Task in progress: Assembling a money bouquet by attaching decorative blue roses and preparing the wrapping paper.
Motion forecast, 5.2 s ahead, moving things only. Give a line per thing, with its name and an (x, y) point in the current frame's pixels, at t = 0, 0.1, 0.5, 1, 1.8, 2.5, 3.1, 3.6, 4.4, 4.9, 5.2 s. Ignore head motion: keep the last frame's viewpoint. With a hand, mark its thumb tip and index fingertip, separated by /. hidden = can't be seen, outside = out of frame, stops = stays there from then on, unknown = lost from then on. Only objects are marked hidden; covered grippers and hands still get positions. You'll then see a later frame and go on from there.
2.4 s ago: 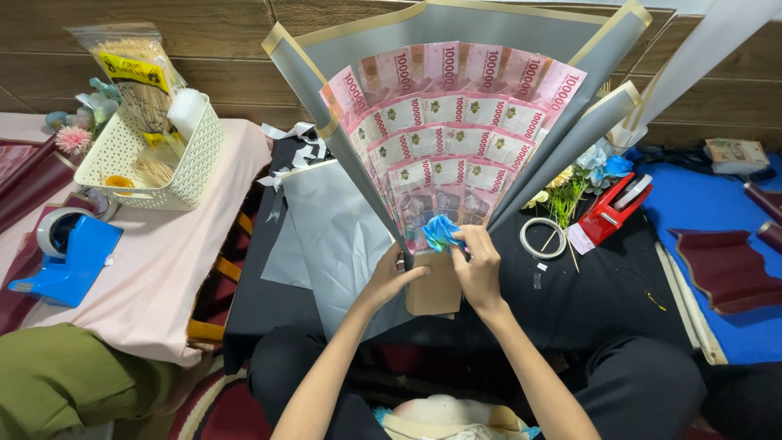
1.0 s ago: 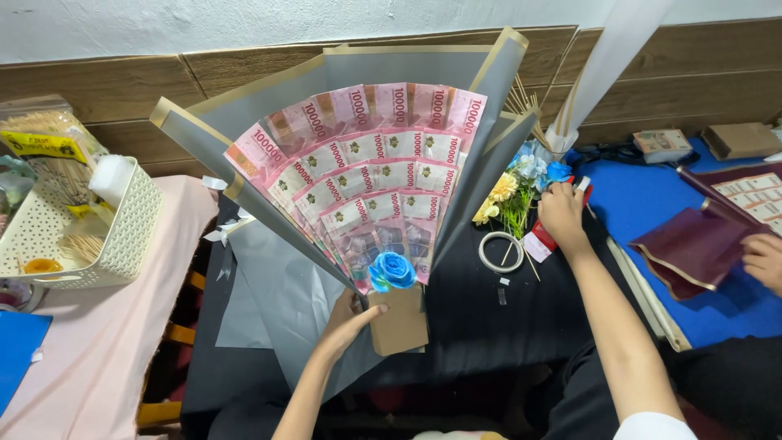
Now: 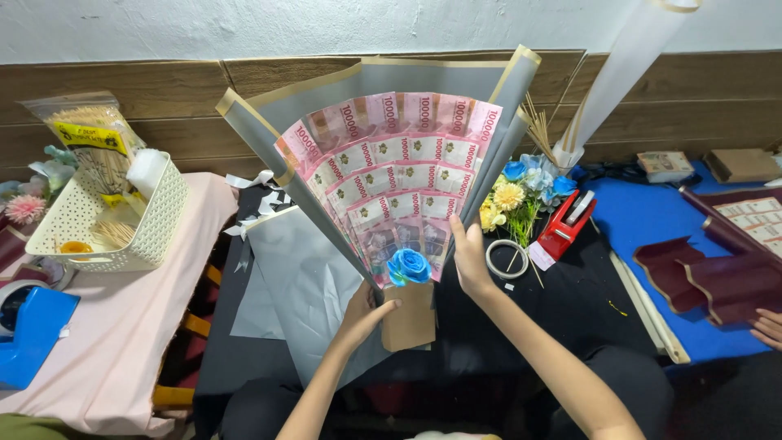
money bouquet in grey wrapping paper: (393, 189) (399, 191) (401, 190) (403, 189) (400, 190) (398, 189) (396, 188) (394, 188) (383, 186) (369, 184) (370, 182)
blue rose: (408, 265) (411, 266) (411, 264) (410, 263) (411, 263) (410, 261) (406, 261) (405, 261) (399, 255) stops
blue rose: (563, 186) (563, 186) (563, 186) (563, 186) (563, 186) (563, 186) (563, 186) (563, 186) (563, 186) (576, 181) (579, 168)
left hand: (409, 302)/(385, 276) (412, 303)/(388, 277) (401, 305)/(390, 277) (411, 299)/(384, 270) (409, 300)/(379, 269) (401, 304)/(382, 270) (402, 299)/(378, 268) (401, 301)/(379, 269) (400, 297)/(370, 271) stops
right hand: (448, 210)/(450, 205) (463, 197)/(474, 185) (528, 90)/(573, 51) (524, 188)/(509, 176) (465, 192)/(486, 161) (483, 141)/(514, 103) (532, 138)/(540, 121) (472, 235)/(454, 222) (566, 211)/(567, 210) (562, 208)/(562, 209) (574, 195)/(570, 194)

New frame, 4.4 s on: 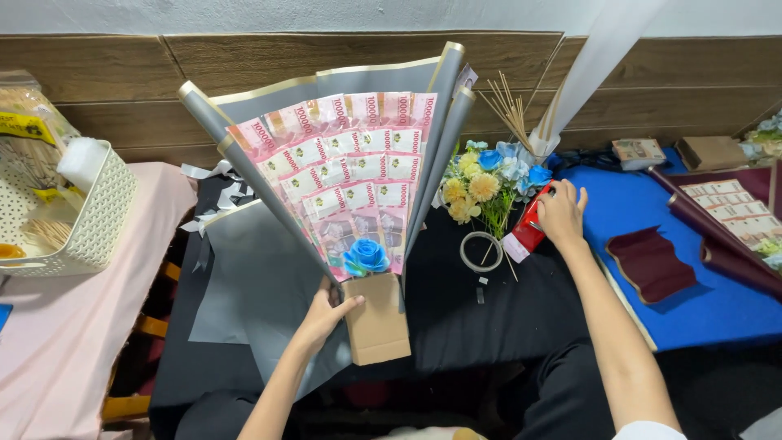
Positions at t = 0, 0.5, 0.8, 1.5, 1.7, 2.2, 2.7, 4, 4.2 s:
blue rose: (539, 176) (549, 173) (550, 160) (498, 189) (448, 208) (395, 232) (409, 231) (396, 237) (394, 235)
right hand: (539, 203)/(540, 202) (536, 199)/(536, 200) (546, 187)/(543, 186) (472, 210)/(472, 199) (436, 223)/(434, 218) (406, 236)/(406, 240) (404, 241)/(403, 242) (386, 236)/(390, 257) (388, 240)/(390, 259)

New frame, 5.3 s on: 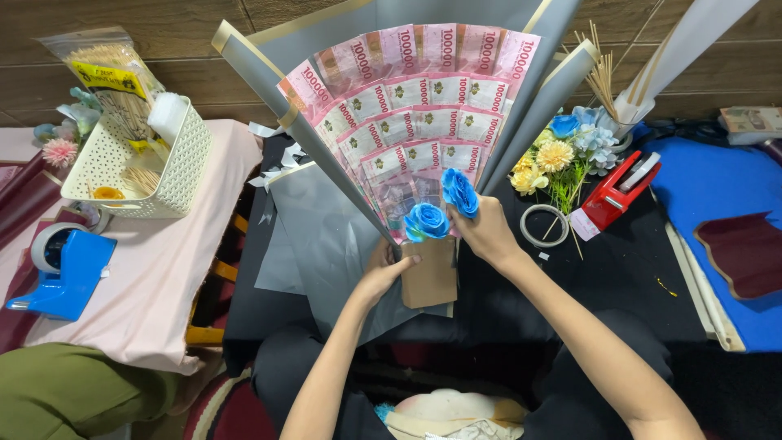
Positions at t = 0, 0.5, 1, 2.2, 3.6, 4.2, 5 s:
blue rose: (459, 193) (457, 197) (464, 198) (456, 202) (458, 213) (462, 215) (459, 206)
right hand: (451, 202)/(454, 222) (447, 207)/(452, 225) (453, 209)/(462, 185) (463, 209)/(458, 204) (448, 219)/(455, 198) (492, 235)/(476, 233) (604, 171)/(598, 161)

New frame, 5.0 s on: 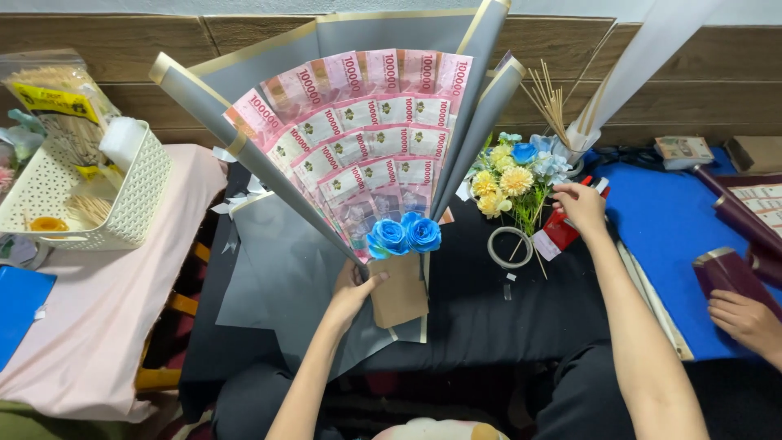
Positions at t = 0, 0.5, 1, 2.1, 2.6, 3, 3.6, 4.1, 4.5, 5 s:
blue rose: (524, 153) (529, 153) (551, 143) (400, 229) (374, 242) (359, 227) (358, 228) (358, 222) (364, 225) (362, 228)
right hand: (559, 196)/(553, 187) (537, 190)/(535, 184) (545, 184)/(546, 186) (392, 267)/(395, 266) (374, 263)/(379, 267) (372, 248)/(376, 247) (374, 246)/(379, 249) (374, 245)/(373, 239) (379, 250)/(385, 252) (376, 252)/(385, 252)

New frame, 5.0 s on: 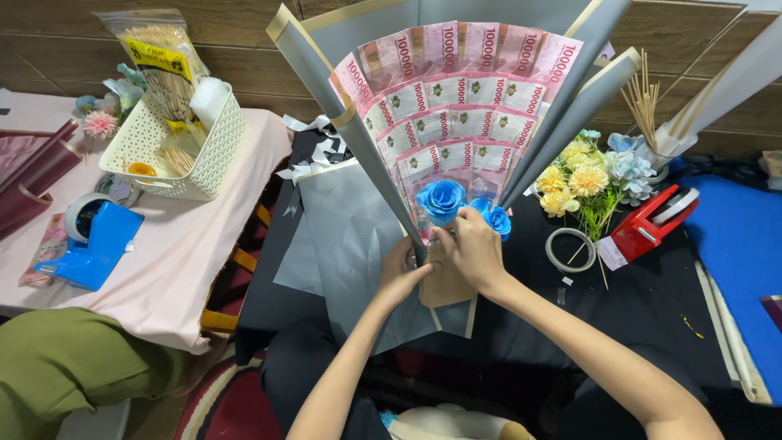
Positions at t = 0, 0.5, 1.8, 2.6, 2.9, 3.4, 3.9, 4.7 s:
blue rose: (441, 200) (444, 200) (448, 206) (446, 199) (449, 202) (441, 212) (436, 222) (433, 230)
right hand: (439, 230)/(447, 231) (438, 229)/(449, 231) (439, 235)/(447, 234) (439, 216)/(443, 199) (440, 218)/(449, 183) (444, 219)/(443, 213) (450, 230)/(438, 221) (450, 240)/(437, 231)

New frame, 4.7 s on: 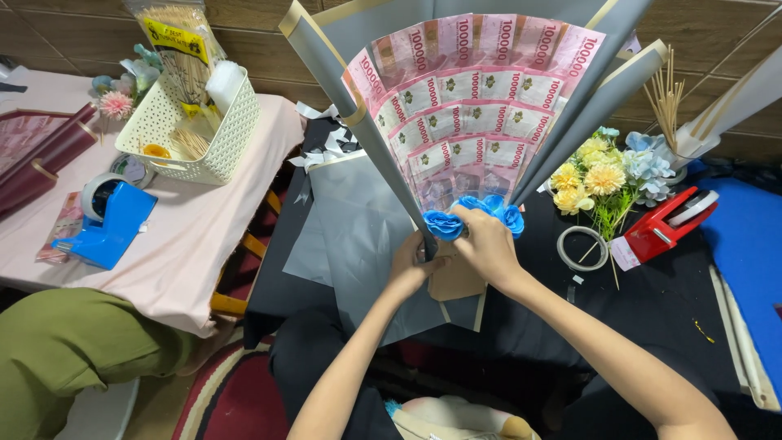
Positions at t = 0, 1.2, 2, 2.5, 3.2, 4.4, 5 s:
money bouquet in grey wrapping paper: (464, 134) (463, 135) (465, 136) (465, 135) (462, 135) (457, 136) (426, 109)
blue rose: (474, 204) (471, 205) (470, 207) (471, 205) (467, 215) (460, 212) (451, 190)
blue rose: (508, 218) (506, 217) (508, 218) (509, 217) (495, 220) (485, 215) (486, 185)
blue rose: (444, 224) (441, 224) (445, 225) (444, 224) (446, 228) (442, 225) (426, 206)
left hand: (447, 261)/(436, 244) (445, 263)/(430, 238) (447, 265)/(434, 239) (446, 263)/(433, 236) (445, 262)/(431, 233) (446, 260)/(431, 233) (465, 242)/(433, 212)
right hand: (461, 234)/(448, 225) (462, 233)/(447, 218) (462, 234)/(452, 221) (461, 236)/(450, 218) (476, 215)/(461, 205) (487, 225)/(464, 208) (480, 288)/(503, 242)

